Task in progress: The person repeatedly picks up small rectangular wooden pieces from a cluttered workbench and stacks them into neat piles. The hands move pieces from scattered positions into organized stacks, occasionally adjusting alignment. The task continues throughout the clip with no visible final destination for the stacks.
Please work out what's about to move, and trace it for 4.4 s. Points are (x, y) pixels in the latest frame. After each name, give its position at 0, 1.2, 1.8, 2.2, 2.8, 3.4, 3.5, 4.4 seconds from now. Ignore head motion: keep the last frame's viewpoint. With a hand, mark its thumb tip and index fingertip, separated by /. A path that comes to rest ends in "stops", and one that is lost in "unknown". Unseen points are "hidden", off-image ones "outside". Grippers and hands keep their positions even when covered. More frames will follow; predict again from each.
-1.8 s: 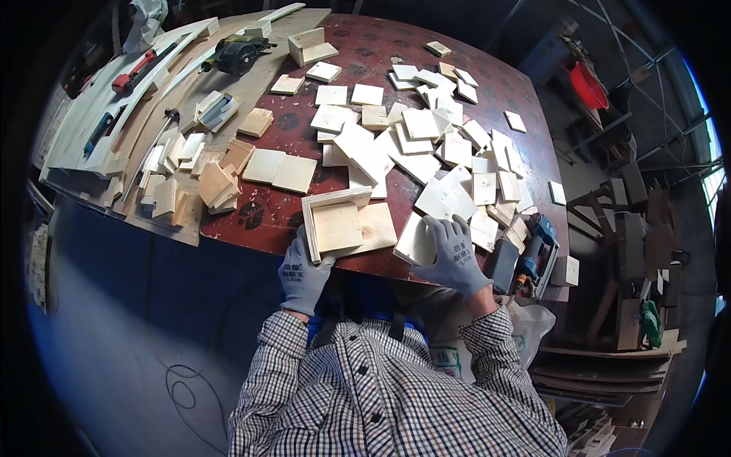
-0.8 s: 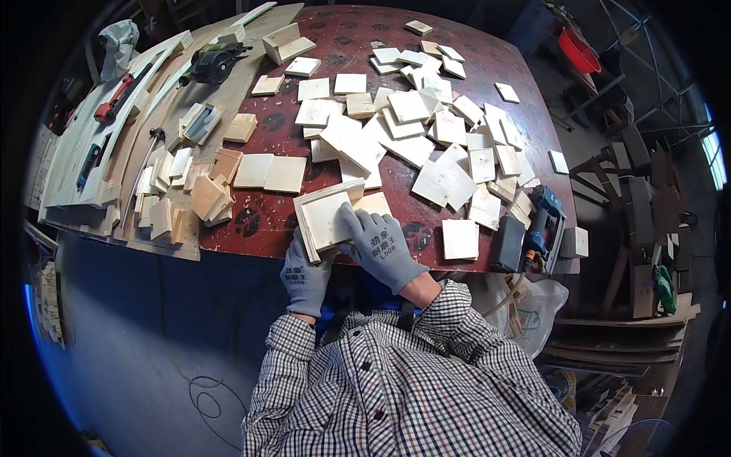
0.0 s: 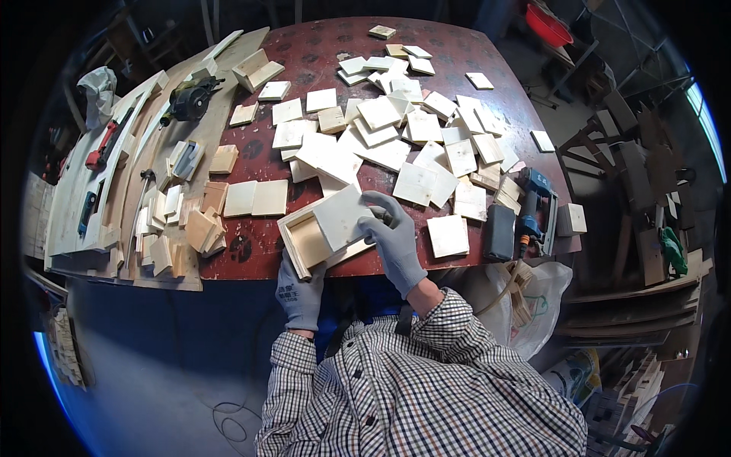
pale square wooden piece: (343, 217) (399, 218) stops
pair of stacked wooden squares: (448, 235) (446, 235) (455, 231) (444, 236) (422, 222) (404, 212) (404, 214) (432, 230)
right hand: (364, 223)/(363, 199) (455, 258)/(453, 213) (466, 248)/(464, 202) (453, 255)/(443, 212) (426, 245)/(430, 195) (403, 234)/(420, 195) (402, 234)/(416, 195) (433, 255)/(446, 208)

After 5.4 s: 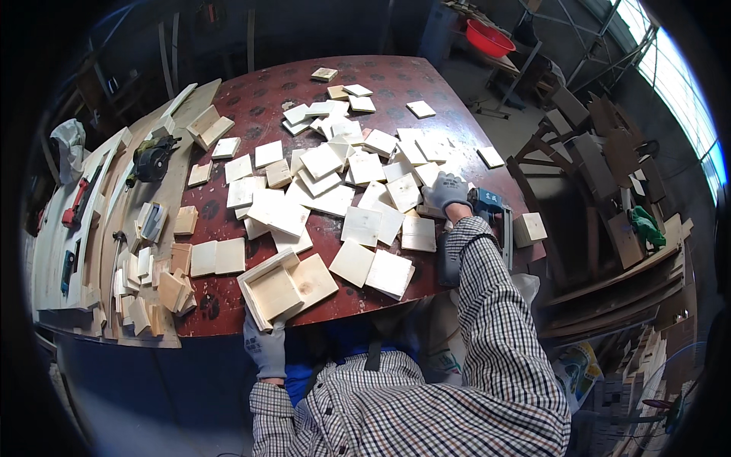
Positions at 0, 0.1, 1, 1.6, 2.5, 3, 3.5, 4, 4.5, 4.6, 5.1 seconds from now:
wooden square with dark grain mark: hidden hidden (441, 159) (441, 172) (282, 286) (279, 289) (272, 291) (270, 293) (266, 288) (265, 288) (382, 182)
left hand: (282, 318)/(250, 306) (283, 319)/(249, 307) (279, 325)/(248, 316) (283, 323)/(257, 317) (293, 314)/(256, 300) stops
right hand: (424, 187)/(443, 178) (425, 185)/(439, 181) (455, 158)/(454, 163) (449, 183)/(461, 172) (288, 283)/(294, 270) (288, 281)/(300, 266) (283, 284)/(308, 278) (286, 303)/(297, 259) (298, 301)/(286, 271) (296, 298)/(284, 271) (396, 195)/(397, 180)

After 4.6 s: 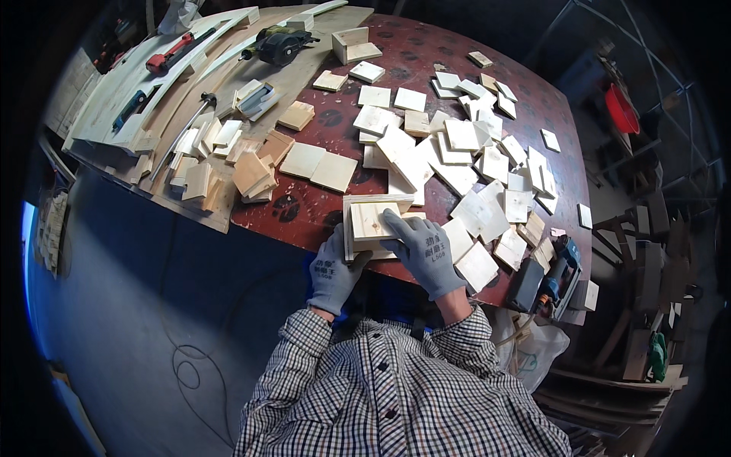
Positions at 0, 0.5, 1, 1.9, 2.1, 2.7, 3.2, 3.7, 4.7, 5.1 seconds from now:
wooden square with dark grain mark: (373, 221) (511, 186) (512, 201) stops
light square wooden piece: (373, 97) (373, 97) (373, 97) (371, 101) (382, 81) (411, 155) (367, 224) (371, 225) stops
partly built wooden box: (364, 224) (372, 226) (366, 228) (376, 243) (376, 241) (368, 227) stops
left hand: (371, 253)/(339, 225) (373, 252)/(343, 223) (369, 256)/(339, 226) (375, 268)/(346, 239) (375, 267)/(344, 238) (367, 253)/(338, 227) (368, 250)/(337, 223) (365, 251)/(337, 224) stops
right hand: (386, 244)/(390, 213) (508, 203)/(515, 191) (456, 184)/(472, 160) (380, 117)/(376, 92) (380, 94)/(393, 76) (425, 177)/(413, 154) (386, 251)/(380, 227) (385, 252)/(392, 227) (389, 246)/(396, 221) (418, 230)/(425, 210)

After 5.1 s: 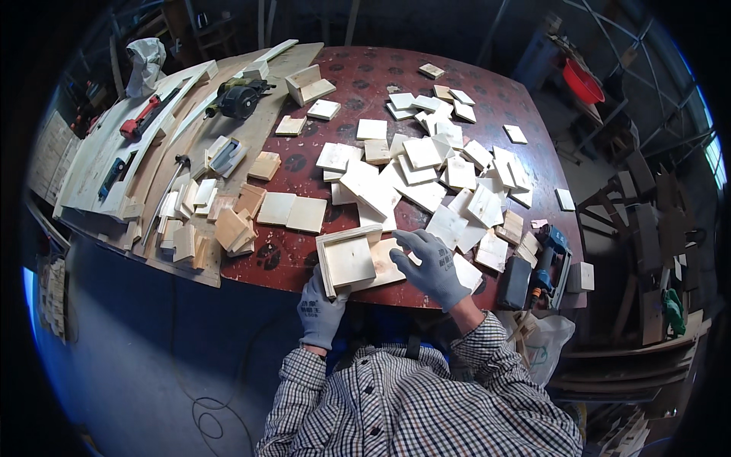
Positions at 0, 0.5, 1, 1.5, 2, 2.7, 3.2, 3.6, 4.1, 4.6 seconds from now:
plain wooden square: (464, 112) (464, 112) (464, 112) (464, 112) (459, 110) (471, 110) (420, 102) (418, 103) (377, 143) (413, 131)
partly built wooden box: (346, 259) (342, 261) (339, 264) (338, 282) (335, 289) (334, 291) stops
left hand: (349, 288)/(320, 265) (344, 291)/(316, 267) (344, 292)/(314, 271) (342, 307)/(320, 285) (336, 321)/(315, 299) (336, 321)/(319, 299) (337, 322)/(322, 303) (342, 317)/(325, 299) (343, 318)/(320, 295) (338, 318)/(316, 298)
right hand: (394, 255)/(397, 235) (397, 256)/(402, 237) (435, 198)/(441, 182) (460, 128)/(474, 121) (453, 119)/(466, 111) (483, 111)/(484, 106) (424, 102)/(421, 92) (421, 121)/(422, 102) (385, 163)/(382, 147) (420, 124)/(416, 126)

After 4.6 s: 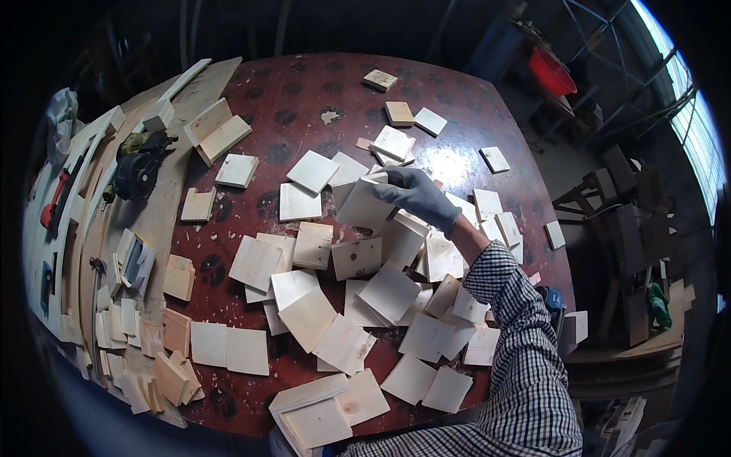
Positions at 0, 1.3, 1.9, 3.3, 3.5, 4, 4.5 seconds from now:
plain wooden square: (365, 203) (393, 200) (475, 196) hidden hidden hidden hidden
wooden square with small knot: hidden hidden hidden (383, 210) (381, 203) (396, 198) (477, 319)
partly built wooden box: (311, 415) (308, 407) (305, 403) (304, 403) (306, 404) (308, 400) (304, 390)
left hand: (319, 439)/(289, 426) (320, 428)/(287, 415) (316, 425)/(286, 414) (315, 426)/(287, 415) (316, 427)/(285, 415) (319, 426)/(286, 410) (316, 427)/(274, 405)
right hand: (375, 189)/(368, 183) (410, 190)/(410, 188) (492, 192)/(488, 192) (388, 200)/(396, 198) (382, 217)/(394, 205) (401, 199)/(398, 191) (496, 347)/(497, 296)

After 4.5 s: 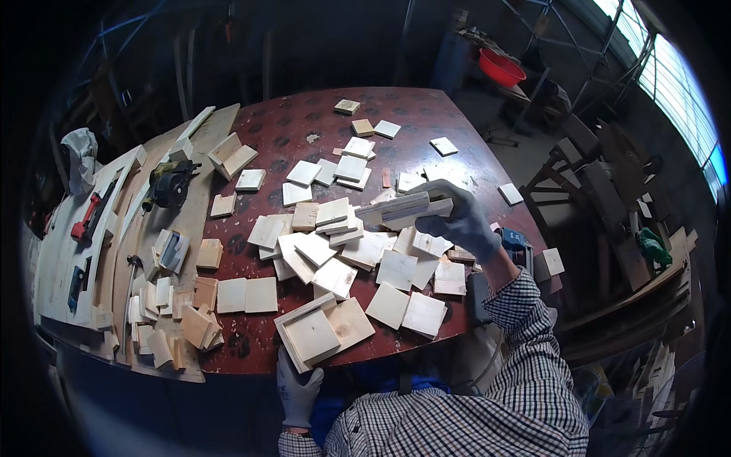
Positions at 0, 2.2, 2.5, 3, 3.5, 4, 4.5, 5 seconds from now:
wooden square with small knot: (400, 209) (349, 352) (327, 329) (308, 326) (306, 328) (368, 261) (402, 306) (466, 311)
left hand: (319, 370)/(282, 348) (333, 360)/(314, 337) (292, 364)/(263, 340) (315, 358)/(287, 334) (311, 355)/(281, 332) (326, 347)/(296, 317) (315, 346)/(291, 316) unknown
right hand: (417, 224)/(412, 196) (370, 375)/(355, 331) (349, 348)/(331, 308) (337, 342)/(313, 320) (326, 342)/(312, 320) (388, 277)/(370, 273) (427, 314)/(404, 319) (480, 320)/(469, 316)

